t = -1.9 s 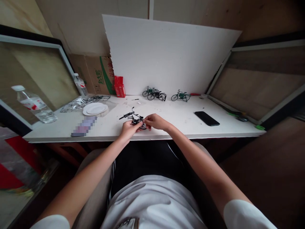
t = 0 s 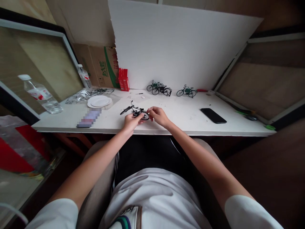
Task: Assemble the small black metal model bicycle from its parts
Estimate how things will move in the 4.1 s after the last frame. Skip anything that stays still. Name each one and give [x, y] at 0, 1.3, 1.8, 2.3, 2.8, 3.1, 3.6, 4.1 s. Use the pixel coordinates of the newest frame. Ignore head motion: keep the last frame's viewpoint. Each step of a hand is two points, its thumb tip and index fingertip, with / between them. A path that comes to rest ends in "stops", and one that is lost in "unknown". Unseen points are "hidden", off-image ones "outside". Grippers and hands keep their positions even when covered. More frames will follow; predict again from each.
small black model bicycle: [135, 112] [132, 110] [133, 110] [132, 110] [130, 111] [119, 130] [125, 139] [123, 141]
left hand: [146, 113]/[144, 114] [142, 111]/[139, 113] [142, 111]/[140, 113] [143, 111]/[139, 113] [141, 112]/[137, 114] [130, 129]/[124, 130] [136, 140]/[131, 139] [134, 141]/[130, 139]
right hand: [147, 109]/[148, 114] [144, 150]/[143, 151] [147, 153]/[147, 154] [148, 158]/[149, 159] [157, 151]/[156, 154] [162, 163]/[160, 166] [162, 151]/[161, 153] [168, 149]/[165, 148]

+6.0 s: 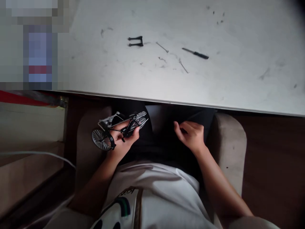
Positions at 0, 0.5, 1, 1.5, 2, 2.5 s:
small black model bicycle: [120, 130] [118, 133] [122, 127] [122, 88] [115, 63] [116, 62]
left hand: [139, 129]/[133, 122] [136, 147]/[129, 139] [138, 150]/[130, 142] [141, 130]/[130, 115] [120, 84]/[110, 74] [114, 67]/[109, 60]
right hand: [175, 123]/[179, 131] [175, 139]/[177, 145] [161, 146]/[160, 140] [163, 151]/[162, 146] [163, 144]/[158, 142] [163, 135]/[155, 134]

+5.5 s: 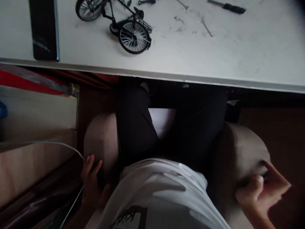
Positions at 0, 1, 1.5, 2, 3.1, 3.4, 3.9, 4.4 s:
right hand: [254, 174]/[271, 162] [191, 155]/[185, 154] [188, 155]/[183, 155] [189, 153]/[182, 153] [187, 147]/[180, 144] [197, 144]/[190, 138] [192, 154]/[184, 147] [167, 180]/[169, 177]

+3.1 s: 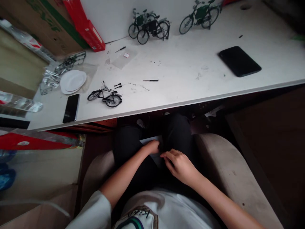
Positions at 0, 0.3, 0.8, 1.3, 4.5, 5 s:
left hand: [160, 149]/[160, 149] [155, 148]/[153, 147] [173, 137]/[171, 138] [179, 158]/[177, 158] [167, 167]/[166, 162] unknown
right hand: [167, 158]/[161, 157] [172, 152]/[167, 149] [169, 162]/[163, 158] [157, 199]/[160, 196] [224, 121]/[220, 138] [212, 122]/[205, 131]

